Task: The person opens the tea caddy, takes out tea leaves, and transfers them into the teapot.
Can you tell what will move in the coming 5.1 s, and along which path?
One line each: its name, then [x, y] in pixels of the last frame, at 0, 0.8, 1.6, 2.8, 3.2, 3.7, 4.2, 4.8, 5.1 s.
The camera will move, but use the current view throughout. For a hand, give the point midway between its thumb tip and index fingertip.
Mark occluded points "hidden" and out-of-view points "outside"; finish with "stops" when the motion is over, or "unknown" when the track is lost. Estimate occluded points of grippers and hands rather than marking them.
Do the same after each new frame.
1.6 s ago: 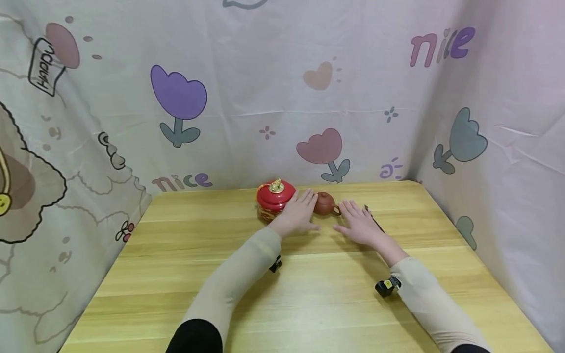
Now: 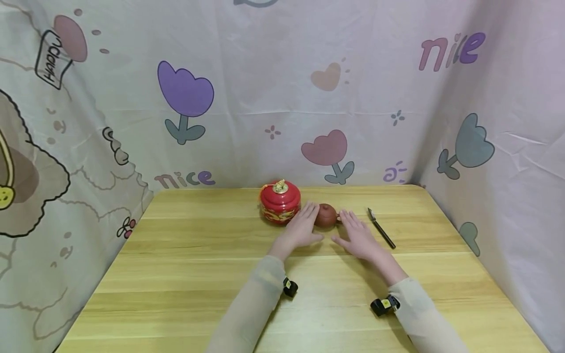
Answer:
brown clay teapot: [326, 217] [317, 229] [311, 240] stops
brown clay teapot lid: [326, 210] [317, 223] [311, 233] [309, 234] [309, 234] [309, 234] [309, 234] [309, 234] [312, 230]
left hand: [317, 222] [309, 234] [301, 246] [299, 238] stops

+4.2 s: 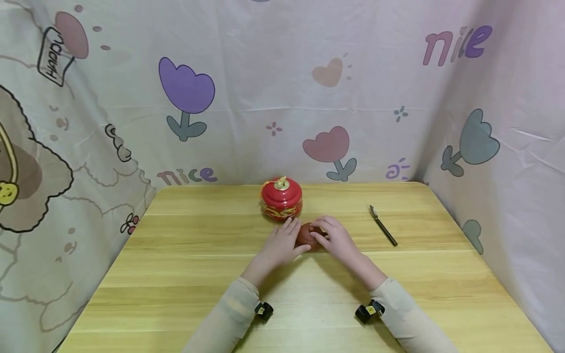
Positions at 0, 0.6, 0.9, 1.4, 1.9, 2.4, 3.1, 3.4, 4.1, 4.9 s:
brown clay teapot lid: [310, 230] [310, 231] [314, 227] [331, 220] [345, 223] [349, 230] [348, 239] stops
right hand: [306, 232] [307, 231] [310, 228] [327, 221] [343, 224] [347, 230] [345, 239] [345, 240] [347, 233] [340, 215]

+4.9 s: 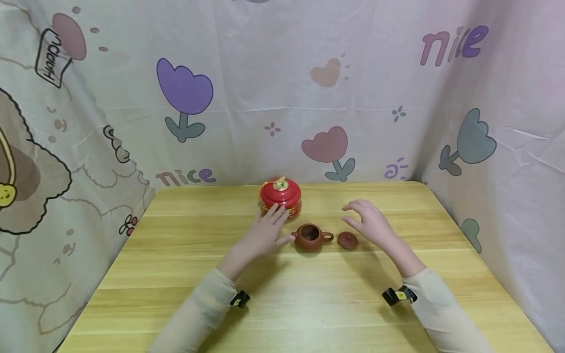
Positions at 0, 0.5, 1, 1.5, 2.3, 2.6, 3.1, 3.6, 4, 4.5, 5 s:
red tea caddy lid with gold tassel: [281, 189] [281, 189] [281, 189] [281, 188] [281, 188] [281, 187] [280, 184] [273, 179] [260, 182] [246, 192] [238, 200]
left hand: [286, 225] [276, 207] [270, 189] [275, 183] [273, 184] [273, 183] [271, 179] [262, 173] [247, 178] [232, 191] [226, 198]
right hand: [339, 215] [318, 208] [297, 198] [287, 196] stops

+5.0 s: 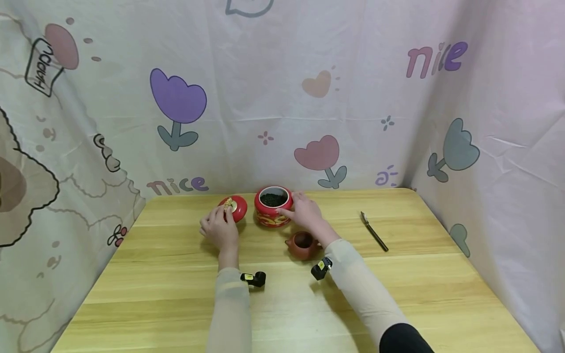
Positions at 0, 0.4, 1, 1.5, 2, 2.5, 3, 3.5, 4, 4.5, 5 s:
left hand: [219, 207] [220, 211] [220, 214] [221, 215] [221, 210] [234, 196] [255, 200] [260, 202] [261, 200] unknown
right hand: [278, 202] [279, 202] [279, 203] [279, 203] [279, 202] [281, 203] [304, 206] [335, 215] [369, 226] [379, 246] [380, 248]

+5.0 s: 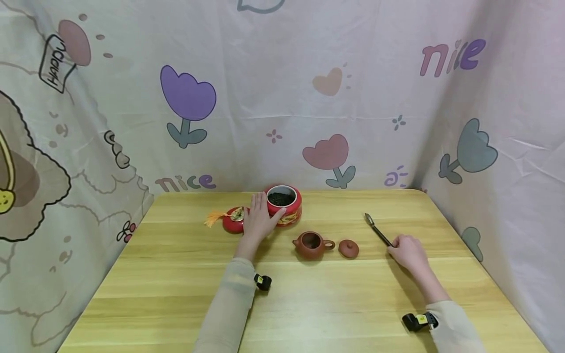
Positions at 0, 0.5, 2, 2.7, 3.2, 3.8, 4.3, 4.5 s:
dark long-handled tea scoop: [380, 233] [375, 229] [319, 199] [303, 194] [296, 194] [300, 197] [303, 196] [305, 196]
right hand: [390, 250] [386, 241] [330, 203] [304, 192] [294, 193] [296, 198] [305, 197] [309, 197]

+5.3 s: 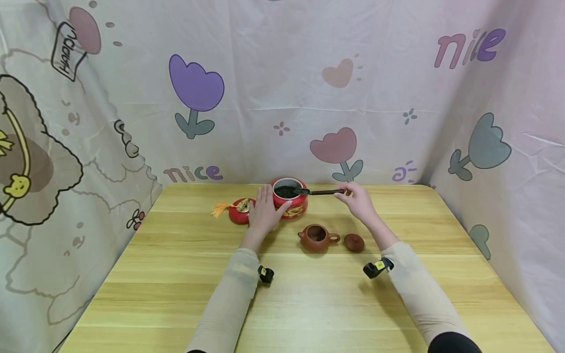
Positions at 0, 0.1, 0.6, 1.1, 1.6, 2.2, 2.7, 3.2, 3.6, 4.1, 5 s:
dark long-handled tea scoop: [322, 192] [324, 193] [337, 202] [346, 219] [346, 228] [342, 228] [342, 226] [336, 207] [323, 190] [311, 184] [307, 187]
right hand: [331, 193] [333, 194] [348, 203] [360, 220] [355, 229] [352, 233] [354, 228] [344, 209] [331, 190] [312, 185] [300, 188]

